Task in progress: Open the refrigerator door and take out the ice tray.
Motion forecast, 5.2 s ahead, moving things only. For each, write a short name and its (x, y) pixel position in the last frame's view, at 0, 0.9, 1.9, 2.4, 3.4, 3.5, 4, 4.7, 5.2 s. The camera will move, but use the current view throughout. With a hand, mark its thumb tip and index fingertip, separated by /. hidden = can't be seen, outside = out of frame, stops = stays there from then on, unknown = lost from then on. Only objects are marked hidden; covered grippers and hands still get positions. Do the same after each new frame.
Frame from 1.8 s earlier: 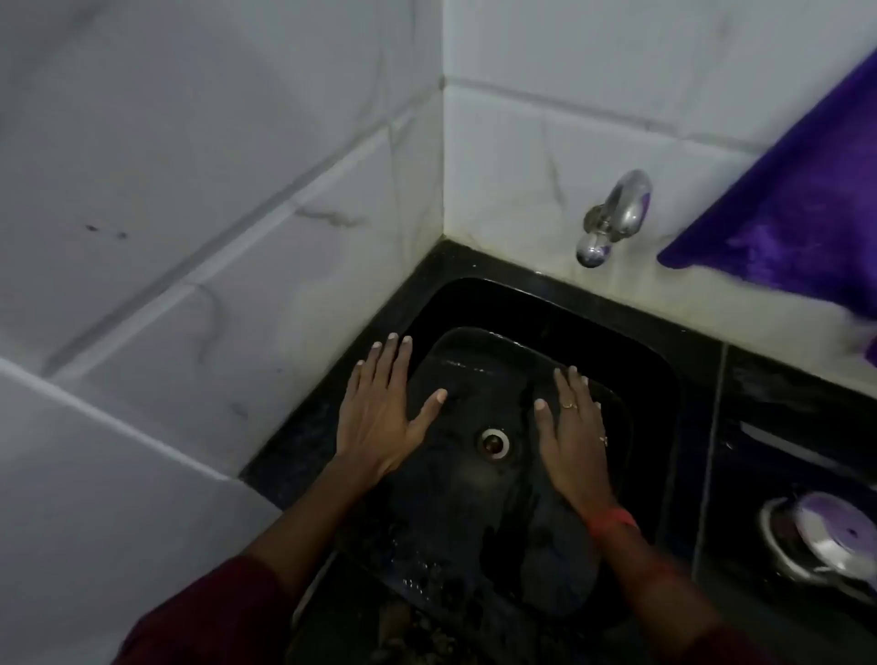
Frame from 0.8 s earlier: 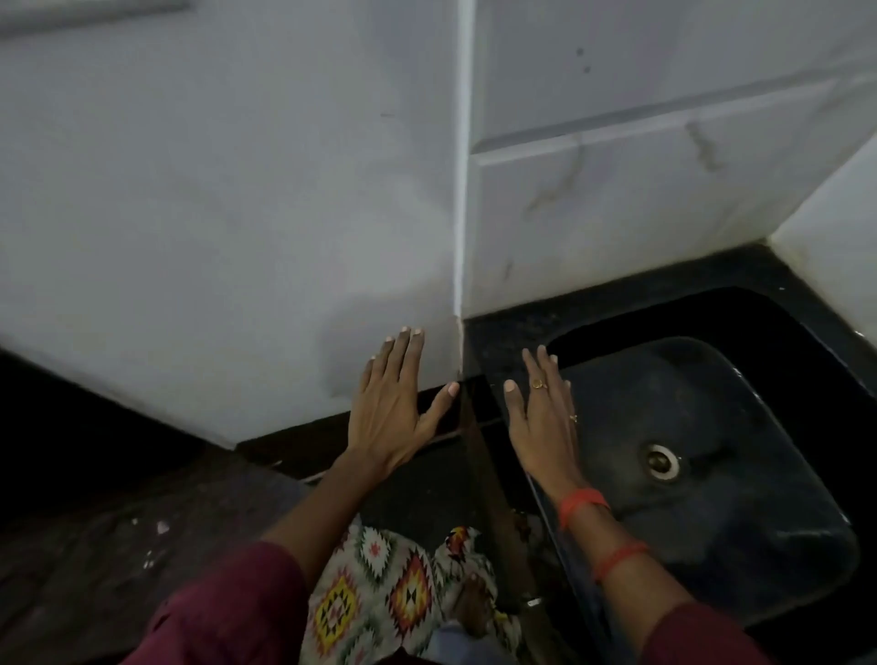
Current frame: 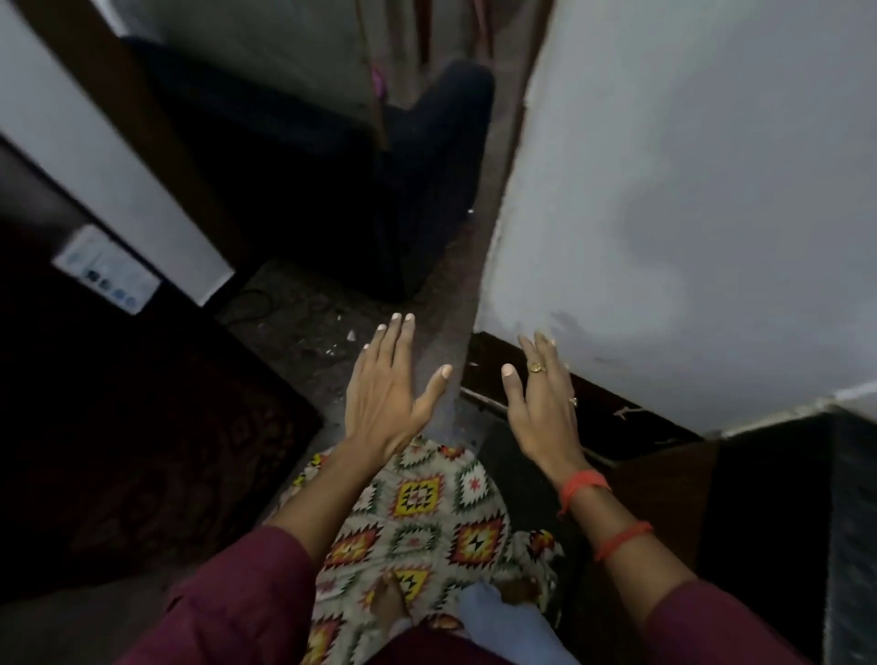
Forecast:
maroon refrigerator door: (116, 398) (116, 398) outside outside outside outside (90, 423) (254, 339) (307, 303)
left hand: (444, 366)/(407, 319) outside outside outside outside outside (254, 550)/(228, 506) (358, 310)/(311, 224) (378, 225)/(347, 136)
right hand: (509, 365)/(525, 334) (53, 459)/(68, 411) outside outside outside/(107, 625) outside/(157, 604) (342, 492)/(333, 455) (455, 384)/(474, 328) (502, 272)/(510, 246)

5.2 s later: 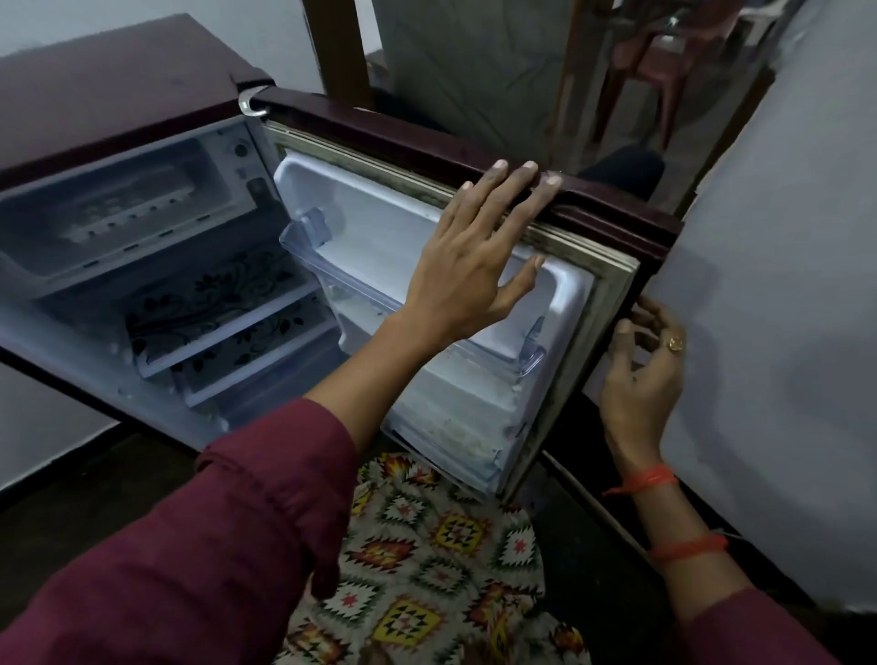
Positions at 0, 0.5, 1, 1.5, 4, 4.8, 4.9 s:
maroon refrigerator door: (452, 302) (462, 291) (438, 258) stops
white plastic ice tray: (126, 206) (126, 206) (126, 206) (126, 206) (132, 206) (162, 238) (175, 248)
left hand: (538, 252)/(538, 183) (568, 234)/(568, 157) (521, 267)/(517, 200) (299, 326)/(280, 282) (69, 232)/(53, 233) (104, 275)/(78, 261) (117, 286)/(92, 271)
right hand: (629, 320)/(642, 302) (627, 295)/(657, 261) (597, 302)/(607, 281) (387, 317)/(381, 308) (194, 185)/(209, 172) (238, 226)/(243, 220) (252, 237)/(256, 230)

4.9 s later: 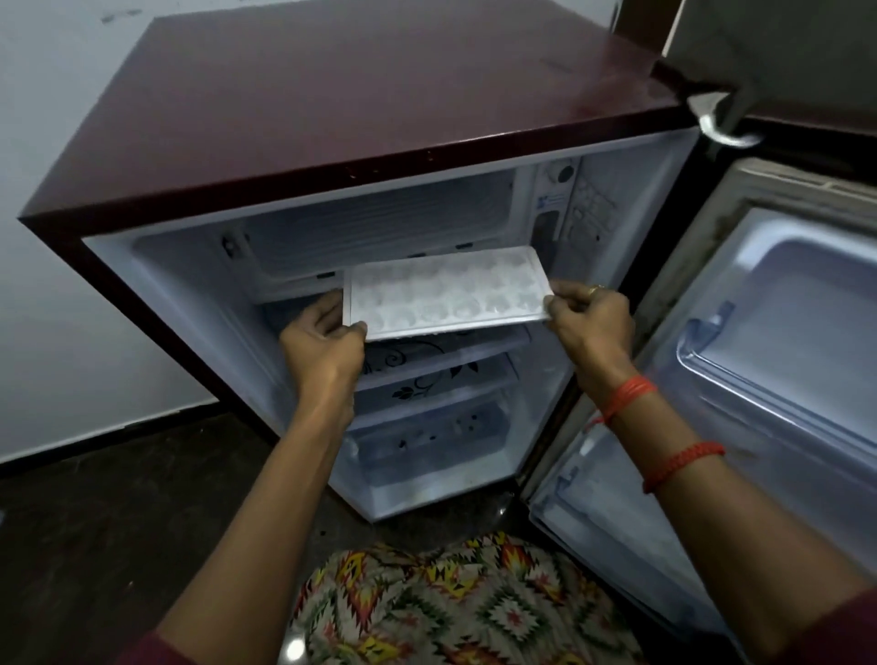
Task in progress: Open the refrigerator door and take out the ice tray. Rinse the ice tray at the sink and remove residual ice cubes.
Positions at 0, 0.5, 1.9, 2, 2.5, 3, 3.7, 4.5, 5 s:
white plastic ice tray: (447, 292) (486, 375) outside outside hidden hidden hidden hidden hidden
left hand: (362, 327)/(336, 295) (386, 412)/(356, 373) outside outside unknown
right hand: (546, 300)/(546, 289) (596, 394)/(596, 376) outside unknown

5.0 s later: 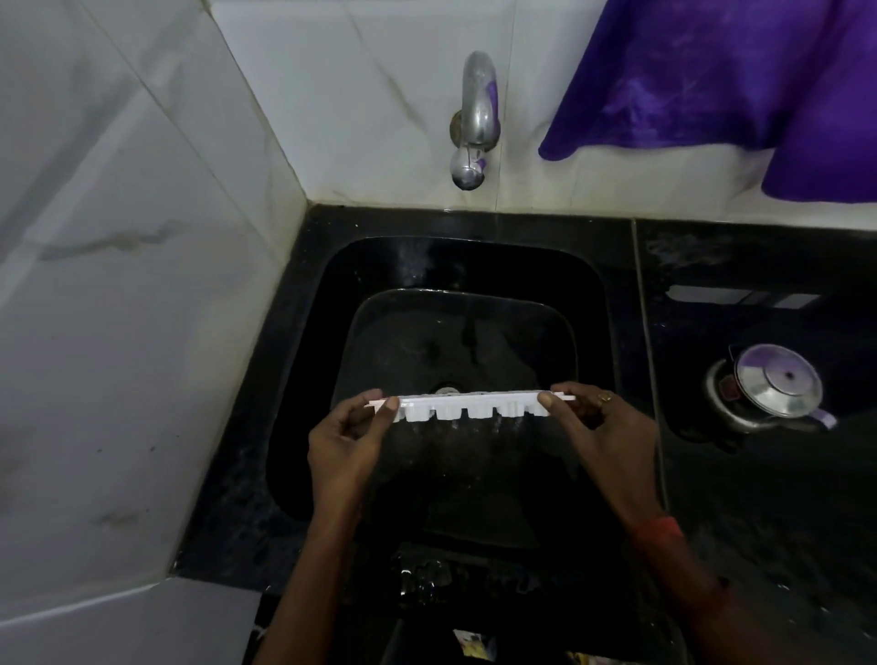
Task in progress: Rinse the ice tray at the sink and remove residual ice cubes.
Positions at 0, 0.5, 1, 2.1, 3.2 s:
white plastic ice tray: (469, 404) (452, 383) (447, 374) (421, 328) (401, 301)
left hand: (394, 399)/(382, 393) (383, 366)/(368, 360) (384, 348)/(364, 348) (331, 302)/(350, 319) (313, 286)/(330, 302)
right hand: (546, 396)/(555, 390) (528, 368)/(535, 373) (527, 352)/(533, 358) (513, 228)/(507, 233) (457, 151)/(474, 160)

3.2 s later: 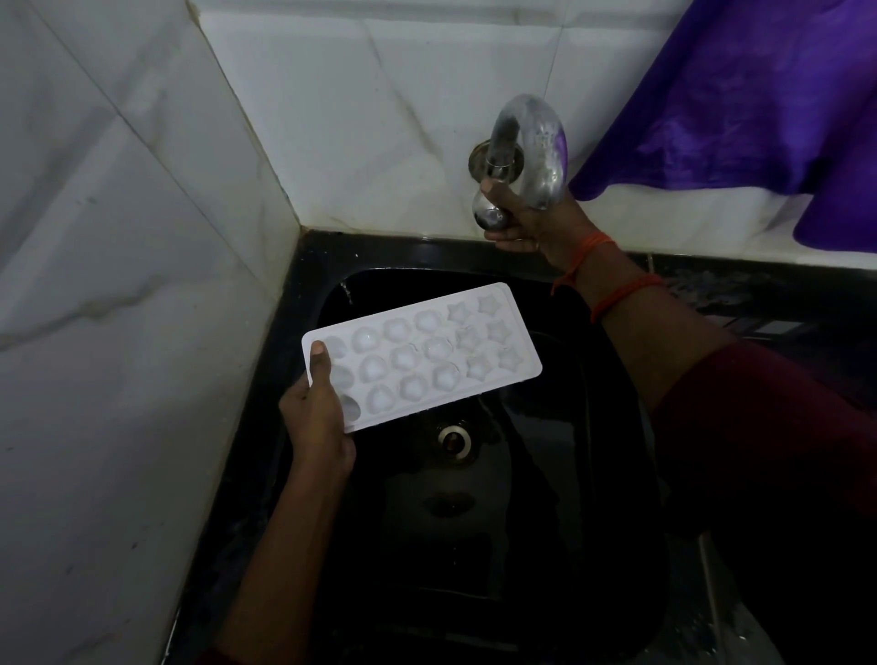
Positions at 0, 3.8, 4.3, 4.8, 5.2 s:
white plastic ice tray: (422, 357) (548, 337) (531, 377) (462, 371) (423, 376)
left hand: (323, 341)/(342, 358) (478, 300)/(483, 327) (451, 338)/(457, 372) (380, 345)/(394, 367) (338, 356)/(352, 379)

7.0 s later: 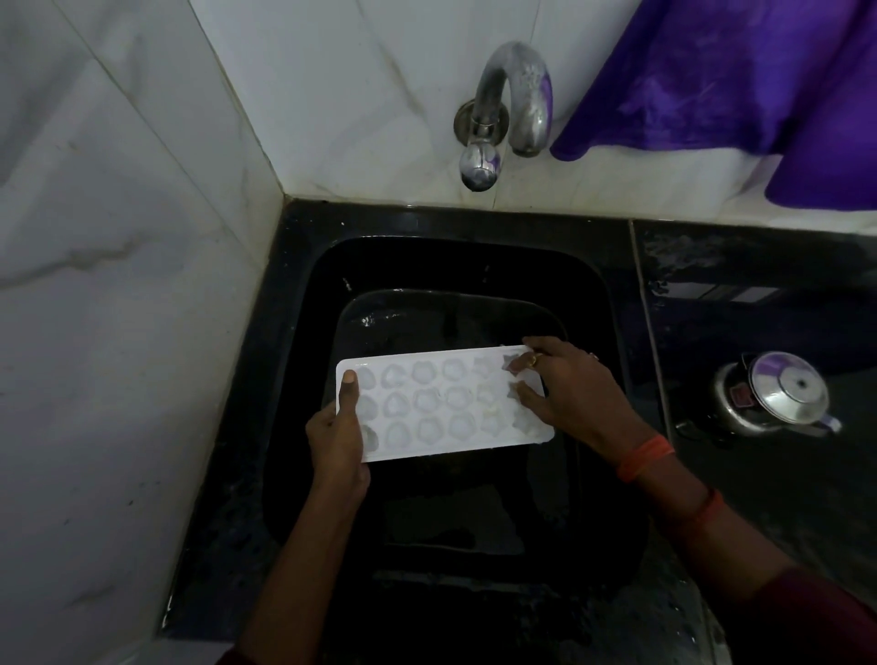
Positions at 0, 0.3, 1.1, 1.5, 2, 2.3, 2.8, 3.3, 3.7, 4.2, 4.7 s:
white plastic ice tray: (444, 402) (446, 400) (448, 398) (449, 398) (448, 397) (449, 398) (446, 391) (450, 387) stops
left hand: (356, 372)/(372, 393) (358, 370)/(374, 393) (359, 364)/(377, 387) (357, 366)/(378, 388) (356, 364)/(375, 386) (357, 362)/(375, 387) (356, 357)/(371, 380) (359, 352)/(375, 378) stops
right hand: (515, 387)/(513, 365) (518, 386)/(516, 366) (529, 382)/(524, 357) (530, 381)/(519, 356) (531, 381)/(530, 359) (525, 380)/(518, 349) (525, 374)/(524, 348) (526, 373)/(529, 350) (529, 372)/(527, 351) (512, 404)/(522, 372) (510, 410)/(526, 376)

